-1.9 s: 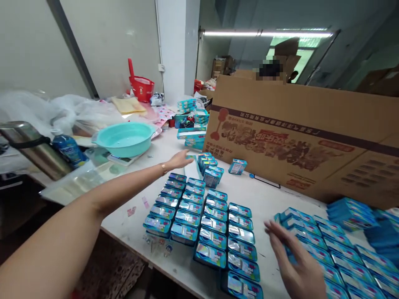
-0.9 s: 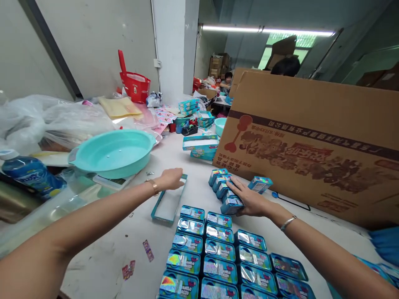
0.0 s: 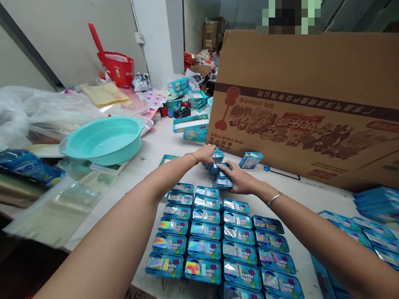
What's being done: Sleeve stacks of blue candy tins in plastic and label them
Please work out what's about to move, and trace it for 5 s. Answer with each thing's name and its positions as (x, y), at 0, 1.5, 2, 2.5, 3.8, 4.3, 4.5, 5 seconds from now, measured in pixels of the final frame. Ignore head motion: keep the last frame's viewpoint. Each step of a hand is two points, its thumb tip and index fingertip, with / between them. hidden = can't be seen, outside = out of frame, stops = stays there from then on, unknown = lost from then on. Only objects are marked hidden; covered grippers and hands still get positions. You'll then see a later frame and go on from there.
shallow teal cardboard tray: (167, 168) (167, 168) (167, 168) (167, 168) (140, 206) (151, 205) (149, 208) (147, 207)
bunch of blue candy tins: (215, 160) (156, 189) (155, 192) (154, 195) (148, 194) (148, 194) (146, 196) (148, 198)
bunch of blue candy tins: (224, 177) (153, 160) (153, 165) (156, 169) (157, 173) (158, 173) (155, 175) (158, 175)
left hand: (213, 164)/(214, 152) (145, 200)/(158, 180) unknown
right hand: (224, 189)/(215, 166) (154, 173)/(157, 145) (155, 179)/(153, 152) (159, 184)/(148, 160) (148, 162)/(161, 161) (150, 163)/(160, 168) (150, 164)/(160, 170) (153, 160)/(158, 165)

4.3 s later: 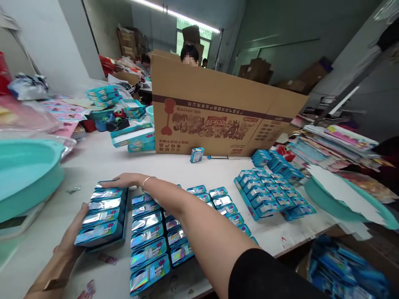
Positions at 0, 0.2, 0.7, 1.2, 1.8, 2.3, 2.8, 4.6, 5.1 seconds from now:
shallow teal cardboard tray: (112, 233) (109, 238) (107, 238) (112, 244) (112, 247) (112, 247) (112, 247) (101, 286) (105, 283)
bunch of blue candy tins: (100, 226) (98, 230) (102, 230) (107, 235) (104, 238) (104, 238) (104, 238) (95, 282) (98, 279)
bunch of blue candy tins: (107, 197) (104, 200) (110, 199) (112, 205) (111, 205) (111, 205) (111, 205) (104, 237) (107, 231)
single blue candy tin: (197, 154) (197, 154) (197, 154) (197, 154) (193, 156) (114, 177) (113, 189) (108, 209) (112, 204)
left hand: (99, 199)/(99, 199) (104, 199)/(96, 191) (116, 250)/(79, 228) (121, 250)/(99, 226) (90, 189)/(100, 192) (98, 192)/(99, 196) (101, 190)/(106, 188) outside/(75, 284) unknown
right hand: (93, 189)/(108, 190) (93, 189)/(110, 193) (96, 183)/(104, 188) (96, 191)/(108, 198) (189, 155)/(188, 152) (117, 178)/(112, 168) (102, 184)/(95, 181) (214, 244)/(204, 232) (212, 250)/(205, 233)

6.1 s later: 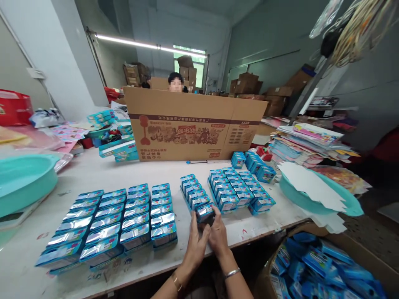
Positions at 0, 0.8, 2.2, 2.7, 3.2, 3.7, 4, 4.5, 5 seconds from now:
filled tray of blue candy tins: (197, 198) (206, 191) stops
stack of clear plastic sleeves: outside outside outside outside outside (213, 261) (211, 233) (197, 236) (176, 227)
left hand: (207, 226)/(195, 211) (199, 264)/(196, 247) outside outside outside (180, 261)/(183, 242) (191, 255)/(192, 234) (191, 256)/(182, 230) (177, 246)/(169, 224)
right hand: (206, 222)/(212, 206) outside unknown

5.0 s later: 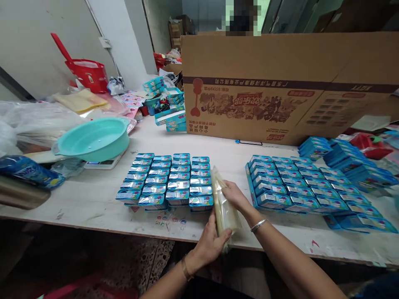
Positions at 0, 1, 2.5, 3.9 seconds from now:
stack of clear plastic sleeves: (224, 208) (224, 195) (254, 251) (254, 251)
single clear plastic sleeve: hidden hidden (270, 248) outside
left hand: (230, 229)/(219, 204) (208, 205)/(204, 188) (277, 228)/(266, 204) (275, 247)/(237, 236)
right hand: (224, 192)/(216, 189) (234, 197)/(238, 185) (334, 225)/(319, 208) outside/(341, 224)

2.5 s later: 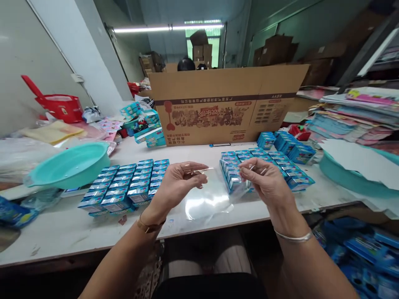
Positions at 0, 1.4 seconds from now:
single clear plastic sleeve: (215, 195) (215, 223)
left hand: (212, 178)/(210, 170) (204, 182)/(196, 194)
right hand: (241, 169)/(241, 166) (246, 157)/(239, 166)

